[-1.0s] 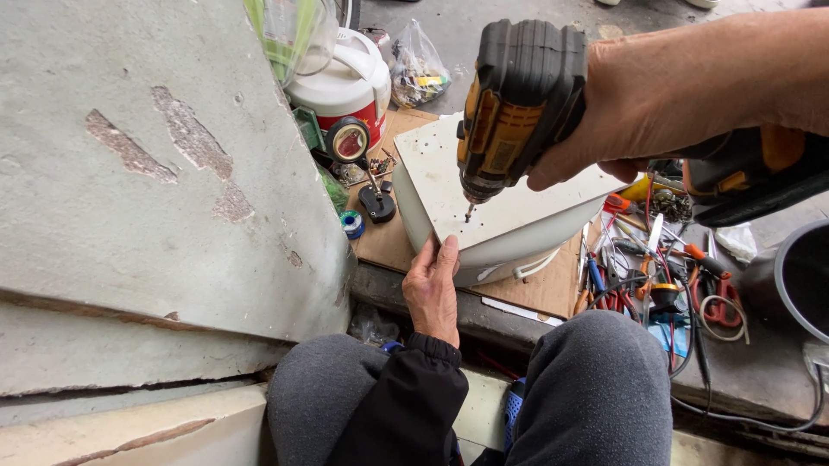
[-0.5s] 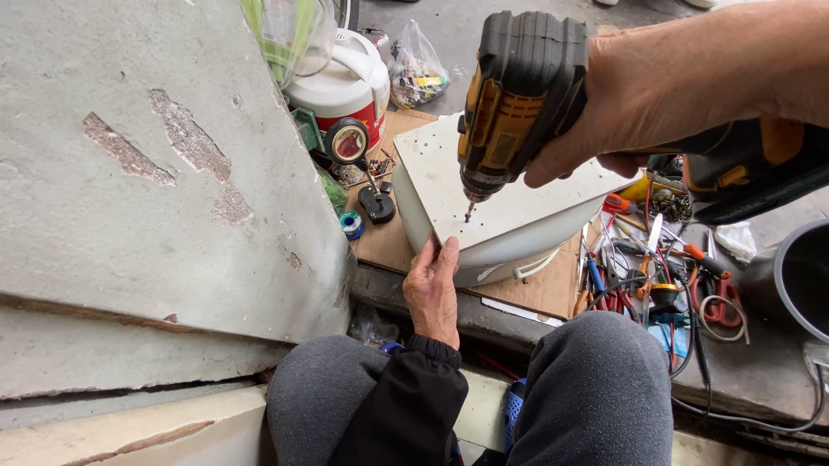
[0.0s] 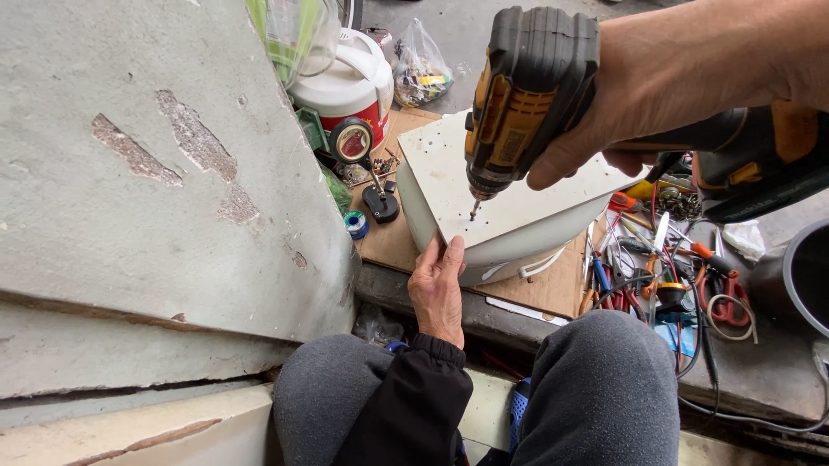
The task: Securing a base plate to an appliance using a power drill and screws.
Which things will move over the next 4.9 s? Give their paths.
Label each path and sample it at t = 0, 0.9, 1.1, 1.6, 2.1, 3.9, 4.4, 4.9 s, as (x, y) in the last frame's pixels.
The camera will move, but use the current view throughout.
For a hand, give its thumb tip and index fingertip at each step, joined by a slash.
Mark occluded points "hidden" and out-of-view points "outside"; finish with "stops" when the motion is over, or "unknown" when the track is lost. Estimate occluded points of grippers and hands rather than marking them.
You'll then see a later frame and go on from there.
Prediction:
yellow and black cordless drill: (534, 101) (542, 96) (542, 96) (540, 98) (546, 95) (781, 354) hidden hidden
white rectangular base plate: (510, 185) (510, 185) (510, 185) (510, 185) (510, 185) (510, 185) (595, 146) (599, 117)
white rounded appliance: (510, 247) (510, 247) (510, 247) (510, 247) (510, 247) (510, 247) (548, 233) (547, 211)
left hand: (459, 244)/(445, 233) (459, 243)/(446, 230) (458, 243)/(444, 231) (459, 242)/(445, 229) (455, 243)/(445, 229) (453, 237)/(444, 224) (490, 188)/(464, 181) (491, 140)/(480, 148)
right hand: (553, 186)/(533, 143) (556, 176)/(548, 150) (555, 178)/(552, 153) (562, 180)/(552, 153) (563, 169)/(558, 152) (739, 367)/(725, 381) (803, 442)/(772, 418) unknown

